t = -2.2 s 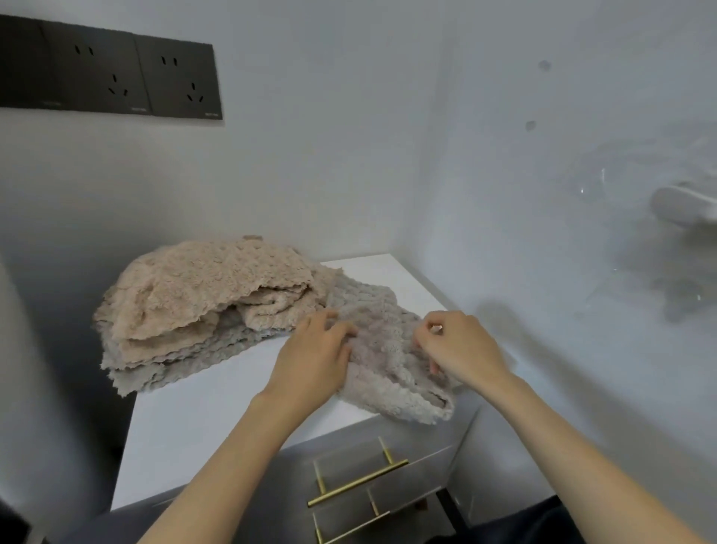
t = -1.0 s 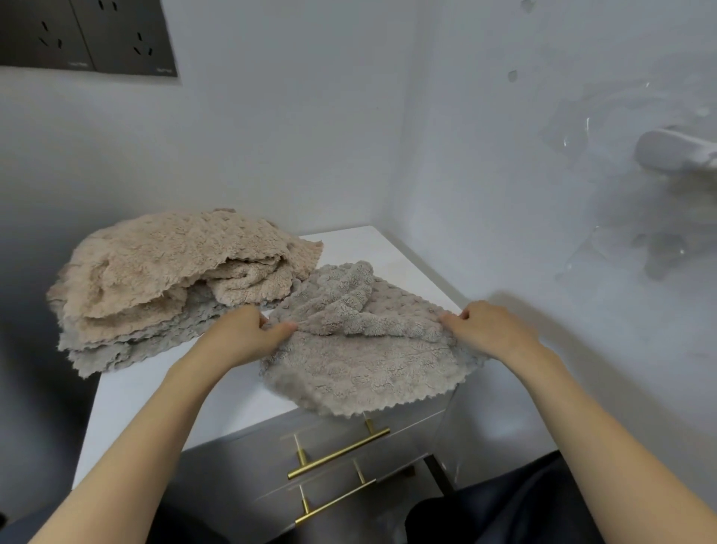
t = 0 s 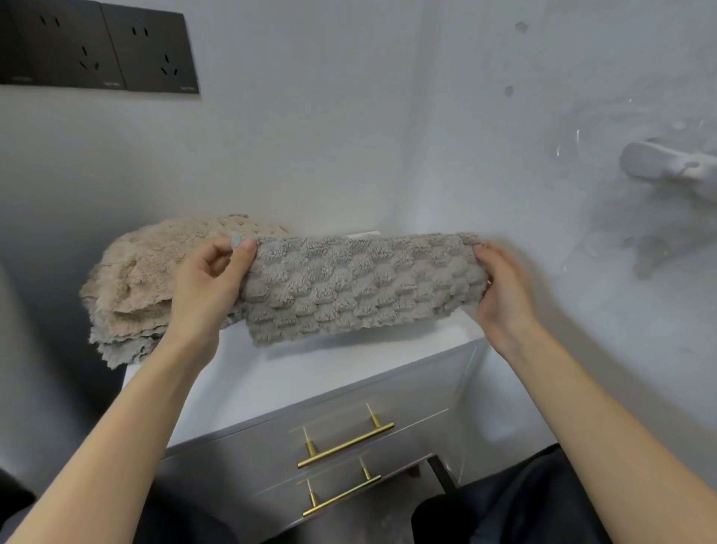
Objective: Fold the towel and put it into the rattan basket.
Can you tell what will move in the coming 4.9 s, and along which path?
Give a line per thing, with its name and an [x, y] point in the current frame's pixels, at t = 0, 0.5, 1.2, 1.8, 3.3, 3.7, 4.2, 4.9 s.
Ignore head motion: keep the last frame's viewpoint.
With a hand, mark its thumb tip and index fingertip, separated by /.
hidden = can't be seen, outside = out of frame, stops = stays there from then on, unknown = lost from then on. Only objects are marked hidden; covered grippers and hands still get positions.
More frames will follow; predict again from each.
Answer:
gray textured towel: [361, 284] [378, 338] [381, 345] [376, 351] [367, 321] stops
left hand: [250, 240]/[251, 252] [307, 308]/[291, 325] [294, 305]/[290, 291] [298, 308]/[283, 288] [357, 377]/[352, 330] [326, 361]/[321, 360] [335, 387]/[326, 384] [355, 326]/[357, 309]
right hand: [469, 252]/[466, 246] [450, 295]/[448, 310] [464, 315]/[483, 318] [465, 341]/[491, 310] [432, 307]/[447, 297] [450, 305]/[452, 292] [468, 306]/[460, 294] [430, 289]/[433, 287]

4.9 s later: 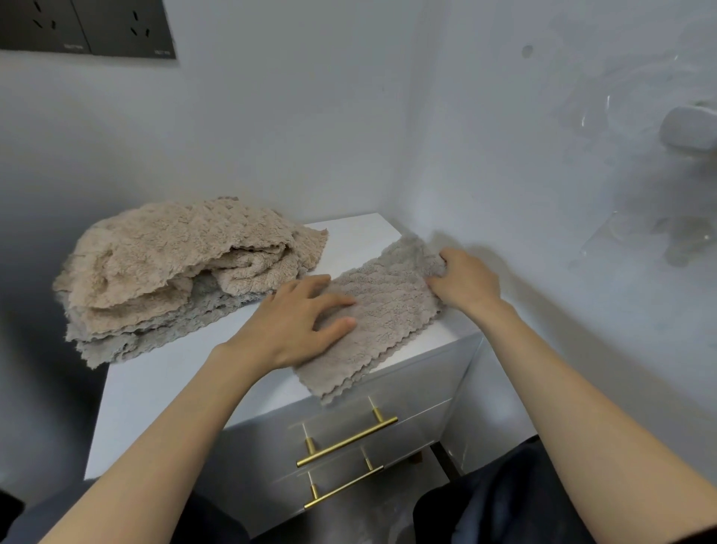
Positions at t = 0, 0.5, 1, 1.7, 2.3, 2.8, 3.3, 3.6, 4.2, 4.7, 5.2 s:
gray textured towel: [367, 314] [370, 293] [366, 296] [366, 296] [369, 293] [368, 288] [368, 291] [370, 290] [378, 296] stops
left hand: [355, 318]/[358, 299] [364, 318]/[366, 300] [364, 341]/[365, 314] [363, 371]/[360, 331] [343, 323]/[332, 346] [339, 307]/[320, 350] [330, 316]/[320, 339] [339, 324]/[356, 321] [339, 310]/[331, 323] [340, 305]/[329, 310] [341, 304]/[328, 311]
right hand: [435, 276]/[438, 274] [397, 225]/[385, 203] [391, 291]/[383, 292] [424, 332]/[411, 331] [419, 314]/[422, 311] [381, 333]/[361, 302] [401, 340]/[390, 298] [422, 331]/[393, 293] [421, 303]/[427, 319] [416, 302]/[404, 288] [378, 341]/[363, 297]

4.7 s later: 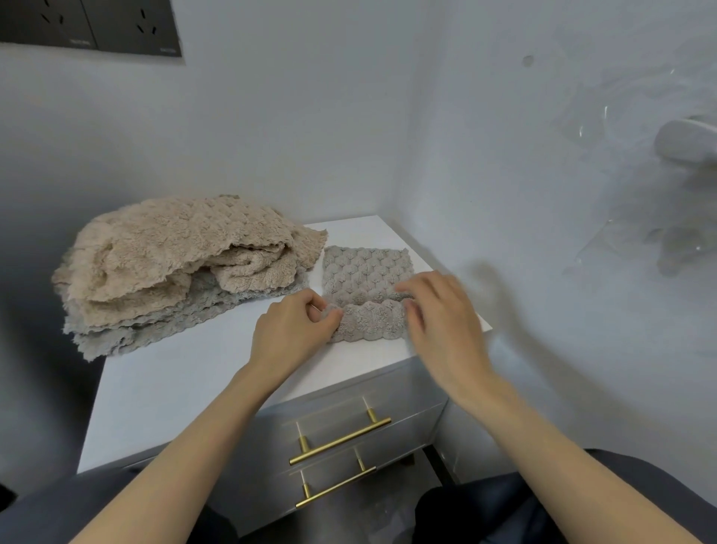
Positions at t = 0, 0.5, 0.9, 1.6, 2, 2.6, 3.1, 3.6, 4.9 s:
gray textured towel: [372, 295] [375, 297] [374, 295] [382, 301] [381, 302] [382, 298] [380, 301] [380, 311] [367, 323]
left hand: [338, 305]/[326, 310] [338, 304]/[325, 310] [334, 319]/[353, 303] [342, 294]/[340, 315] [343, 291]/[331, 308] [345, 313]/[360, 305] [347, 321]/[361, 289] [341, 298]/[316, 321] [340, 327]/[346, 292]
right hand: [413, 304]/[401, 289] [374, 342]/[360, 298] [415, 328]/[393, 291] [428, 302]/[420, 297] [426, 304]/[433, 299] [396, 332]/[375, 298] [424, 328]/[411, 285] [422, 301]/[417, 313] [389, 342]/[376, 296]

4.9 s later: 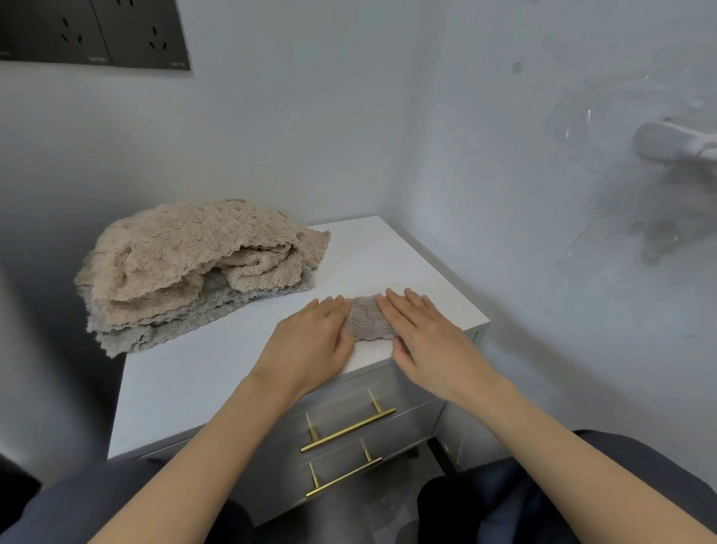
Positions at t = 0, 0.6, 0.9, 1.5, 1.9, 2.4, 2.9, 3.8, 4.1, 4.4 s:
gray textured towel: [371, 317] [368, 314] [375, 305] [614, 362] outside outside outside outside outside outside
left hand: [346, 322]/[351, 289] [347, 324]/[346, 297] [353, 318]/[355, 301] [564, 393]/[561, 361] outside outside outside outside outside outside
right hand: [392, 335]/[378, 292] [390, 322]/[389, 304] [407, 314]/[398, 293] [641, 371]/[627, 310] outside outside outside outside outside outside

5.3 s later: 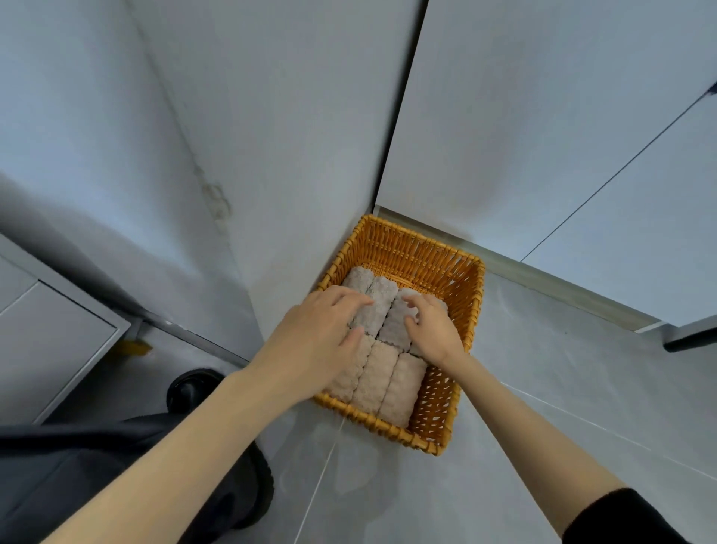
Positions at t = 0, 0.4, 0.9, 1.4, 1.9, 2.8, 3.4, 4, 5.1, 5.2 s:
left hand: [364, 318]/[377, 285] [309, 314]/[325, 275] outside unknown
right hand: [408, 313]/[402, 294] [374, 332]/[354, 310] outside unknown

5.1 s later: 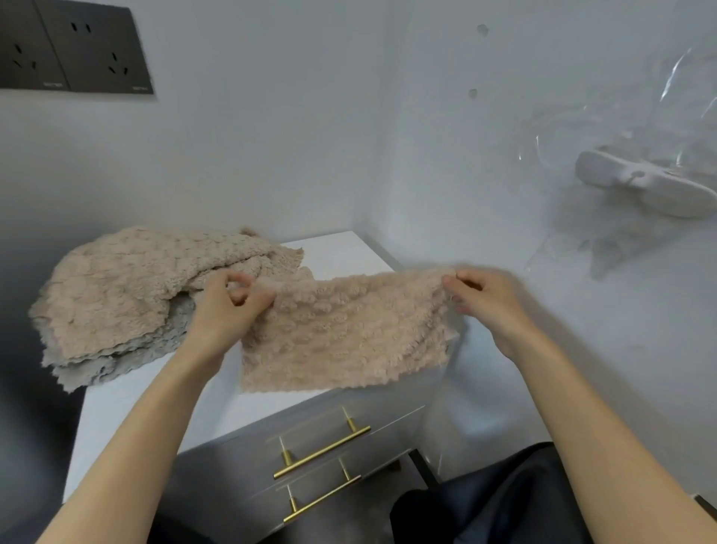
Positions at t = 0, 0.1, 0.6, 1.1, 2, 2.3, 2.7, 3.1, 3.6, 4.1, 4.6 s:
beige textured towel: [347, 330] [342, 307] [338, 306] [341, 343] [348, 345] [347, 349] [350, 351] [343, 346] [343, 349] [355, 347] [344, 346]
left hand: [274, 286]/[257, 280] [253, 274]/[235, 252] [217, 260]/[219, 274] [252, 306]/[236, 301] [258, 318]/[245, 299] [264, 329]/[260, 310] [271, 342]/[266, 326] [327, 332]/[323, 301] [295, 337]/[277, 310] [308, 317]/[305, 296] [305, 314]/[300, 306]
right hand: [445, 279]/[443, 295] [448, 263]/[437, 265] [444, 246]/[441, 248] [410, 296]/[407, 284] [433, 295]/[441, 303] [433, 307]/[442, 312] [439, 311]/[442, 305] [346, 324]/[336, 299] [381, 319]/[379, 296] [427, 314]/[425, 298] [419, 287]/[406, 266]

